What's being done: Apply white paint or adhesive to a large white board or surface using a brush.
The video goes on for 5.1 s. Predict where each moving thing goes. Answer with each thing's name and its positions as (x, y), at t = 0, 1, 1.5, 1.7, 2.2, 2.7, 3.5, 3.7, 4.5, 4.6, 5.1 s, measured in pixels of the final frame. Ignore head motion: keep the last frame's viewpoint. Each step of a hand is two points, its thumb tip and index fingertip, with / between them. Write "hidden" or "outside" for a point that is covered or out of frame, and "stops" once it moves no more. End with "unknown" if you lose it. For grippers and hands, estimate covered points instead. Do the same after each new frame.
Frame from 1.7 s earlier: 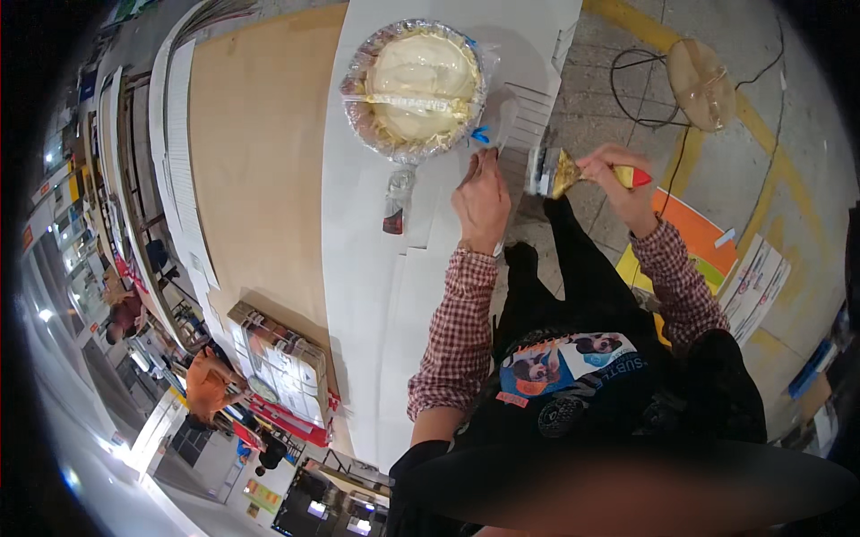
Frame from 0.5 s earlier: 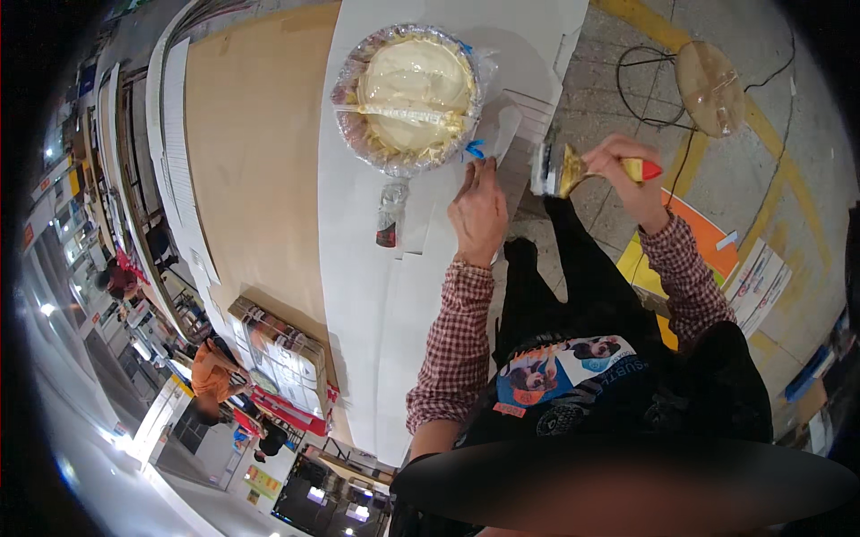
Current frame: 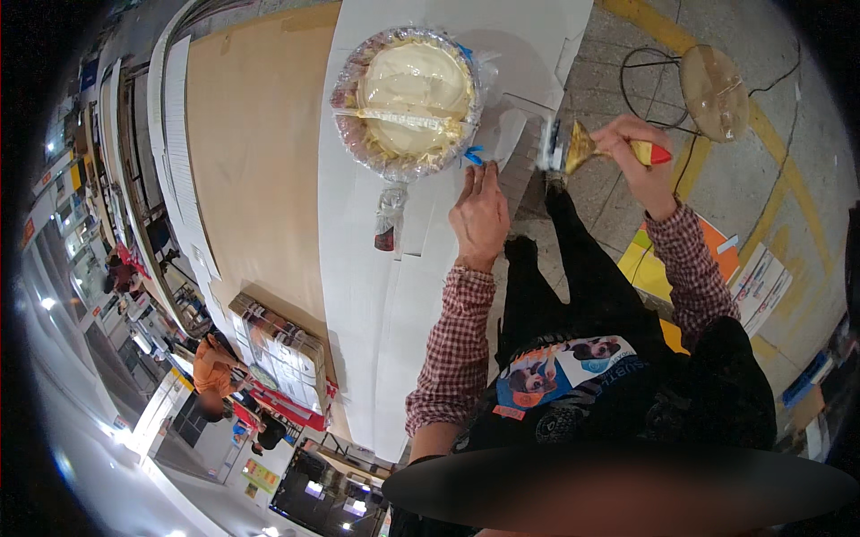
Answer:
paintbrush with yellow and red handle: (601, 149) (576, 215) (595, 218) (584, 217) (558, 244) (562, 278) (532, 289) (543, 276) (545, 300) (549, 288) (540, 282)
left hand: (495, 187)/(490, 160) (496, 182)/(495, 158) (500, 256)/(448, 231) (484, 264)/(443, 236) (465, 269)/(448, 241) (489, 261)/(449, 236) (448, 301)/(432, 274) (451, 300)/(435, 273) (450, 322)/(424, 297) (443, 323)/(423, 298) (440, 325)/(423, 300)
right hand: (613, 131)/(608, 136) (585, 210)/(579, 214) (608, 218)/(601, 215) (591, 217)/(585, 213) (562, 246)/(557, 241) (565, 280)/(563, 278) (534, 290)/(530, 286) (539, 280)/(537, 276) (551, 302)/(546, 298) (557, 290)/(550, 286) (546, 278)/(541, 275)

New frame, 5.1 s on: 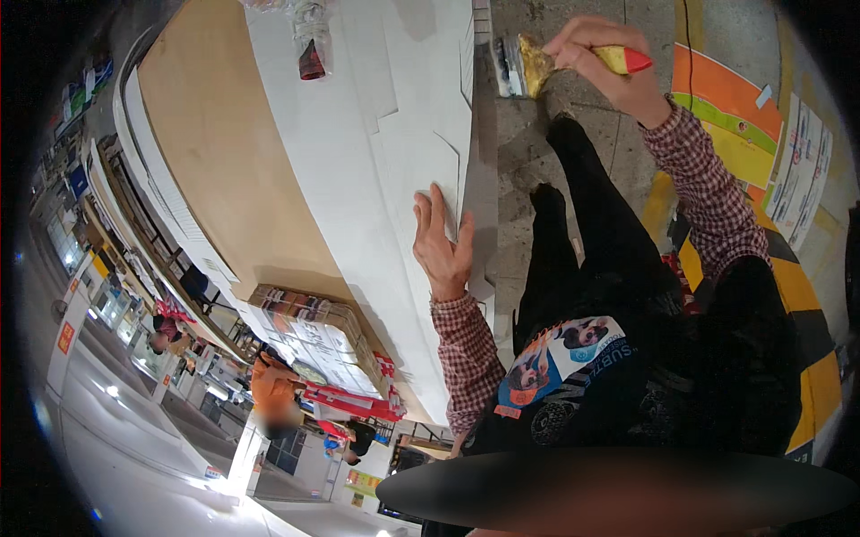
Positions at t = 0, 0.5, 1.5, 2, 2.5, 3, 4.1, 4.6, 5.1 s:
paintbrush with yellow and red handle: (564, 62) (579, 74) (584, 176) (557, 179) (554, 230) (573, 226) (566, 266) (549, 256) (539, 283)
left hand: (467, 214)/(433, 187) (470, 210)/(435, 182) (509, 212)/(444, 201) (474, 243)/(438, 217) (482, 238)/(440, 212) (493, 262)/(442, 246) (500, 263)/(448, 261) (474, 298)/(444, 280) (482, 291)/(445, 275)
right hand: (568, 49)/(560, 54) (581, 76)/(572, 78) (591, 175)/(585, 175) (558, 181)/(553, 176) (555, 229)/(553, 225) (576, 229)/(570, 225) (569, 269)/(565, 268) (548, 266)/(545, 259) (542, 287)/(540, 284)

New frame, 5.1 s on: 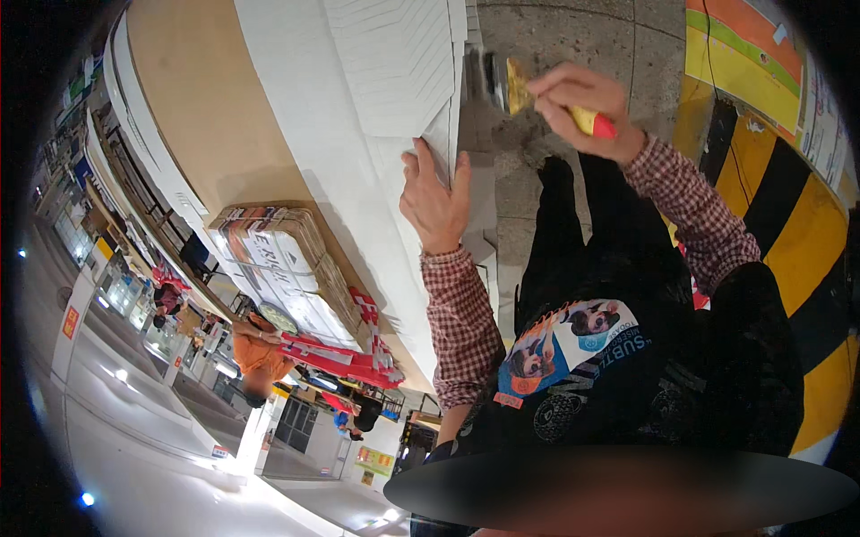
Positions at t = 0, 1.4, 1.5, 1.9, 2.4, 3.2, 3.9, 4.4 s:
paintbrush with yellow and red handle: (540, 99) (550, 185) (562, 184) (557, 171) (546, 183) (548, 209) (544, 257) (545, 254)
left hand: (465, 156)/(415, 141) (484, 195)/(428, 175) (493, 193)/(427, 179) (474, 236)/(431, 214) (469, 238)/(432, 213) (472, 260)/(435, 242) (488, 250)/(440, 238) (475, 282)/(441, 266)
right hand: (545, 105)/(543, 103) (552, 188)/(548, 181) (566, 192)/(561, 186) (560, 179)/(555, 171) (543, 195)/(538, 187) (549, 220)/(545, 211) (545, 260)/(543, 255) (546, 259)/(542, 253)

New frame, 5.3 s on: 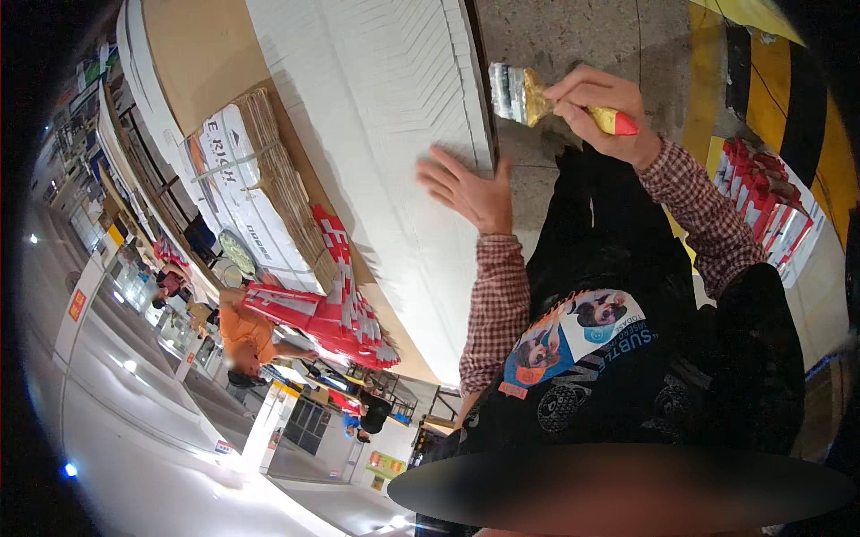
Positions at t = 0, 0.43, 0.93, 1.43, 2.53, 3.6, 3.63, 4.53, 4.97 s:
paintbrush with yellow and red handle: (559, 106) (546, 82) (542, 116) (546, 147) hidden hidden hidden hidden hidden
left hand: (499, 161)/(430, 150) (475, 198)/(434, 174) (472, 197)/(434, 173) (481, 185)/(438, 164) unknown
right hand: (563, 112)/(559, 113) (546, 91)/(540, 85) (537, 127)/(532, 119) (547, 158)/(542, 149) unknown

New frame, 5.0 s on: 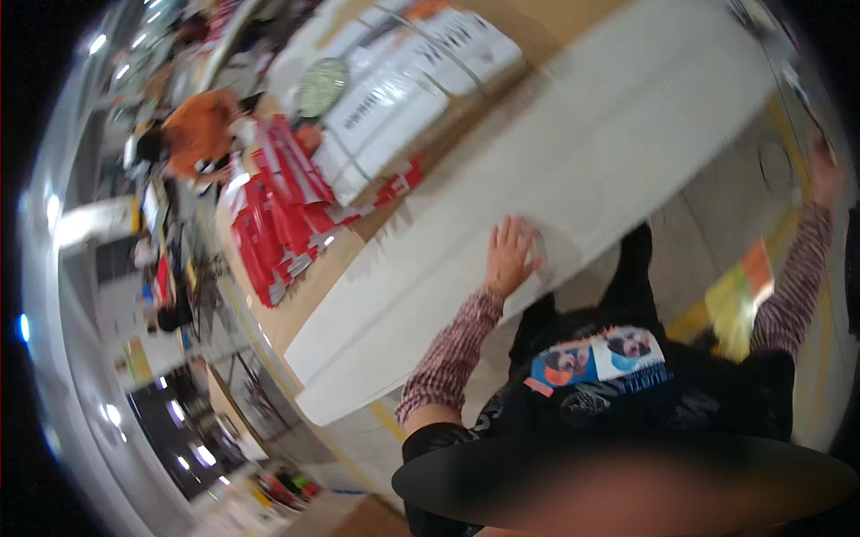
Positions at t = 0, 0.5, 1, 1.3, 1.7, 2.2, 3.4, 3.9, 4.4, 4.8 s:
paintbrush with yellow and red handle: (810, 110) (671, 299) (619, 310) (617, 309) (599, 312) (619, 301) (568, 332) (557, 344) (572, 337) (546, 345)
left hand: (539, 260)/(533, 227) (548, 292)/(529, 247) (529, 285)/(526, 243) (526, 284)/(528, 245) (527, 282)/(527, 246) (530, 283)/(529, 247) (491, 306)/(487, 268) (499, 308)/(491, 267) (472, 322)/(466, 285) (467, 320)/(468, 286)

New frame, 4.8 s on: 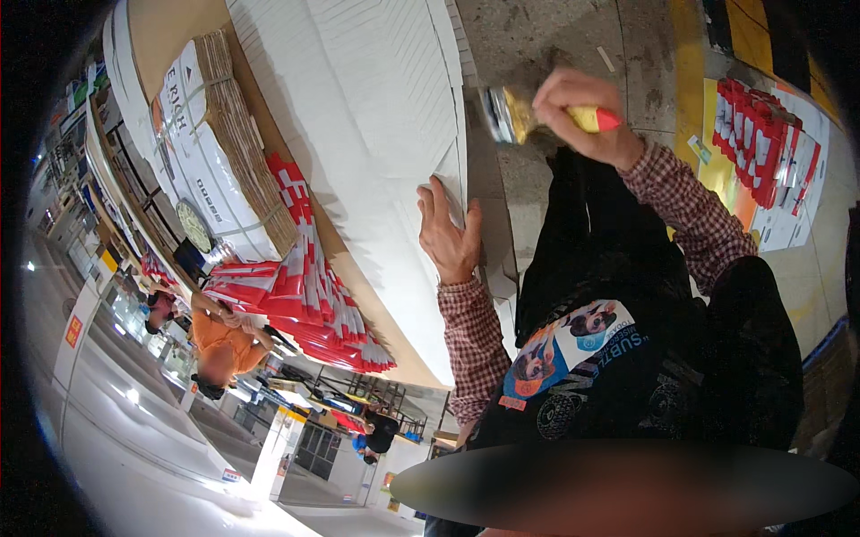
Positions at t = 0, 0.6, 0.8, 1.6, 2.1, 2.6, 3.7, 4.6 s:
paintbrush with yellow and red handle: (544, 117) (562, 140) (567, 147) (543, 157) (573, 194) (549, 206) (550, 176) (565, 252)
left hand: (474, 203)/(432, 179) (507, 187)/(440, 181) (509, 217)/(446, 208) (486, 227)/(446, 206) (508, 240)/(452, 242) (488, 261)/(452, 242) (489, 259)/(457, 242) (499, 287)/(461, 270)
right hand: (541, 115)/(544, 116) (563, 134)/(566, 136) (567, 142)/(571, 142) (538, 156)/(546, 157) (575, 189)/(576, 191) (545, 208)/(547, 206) (546, 171)/(550, 171) (565, 250)/(569, 250)

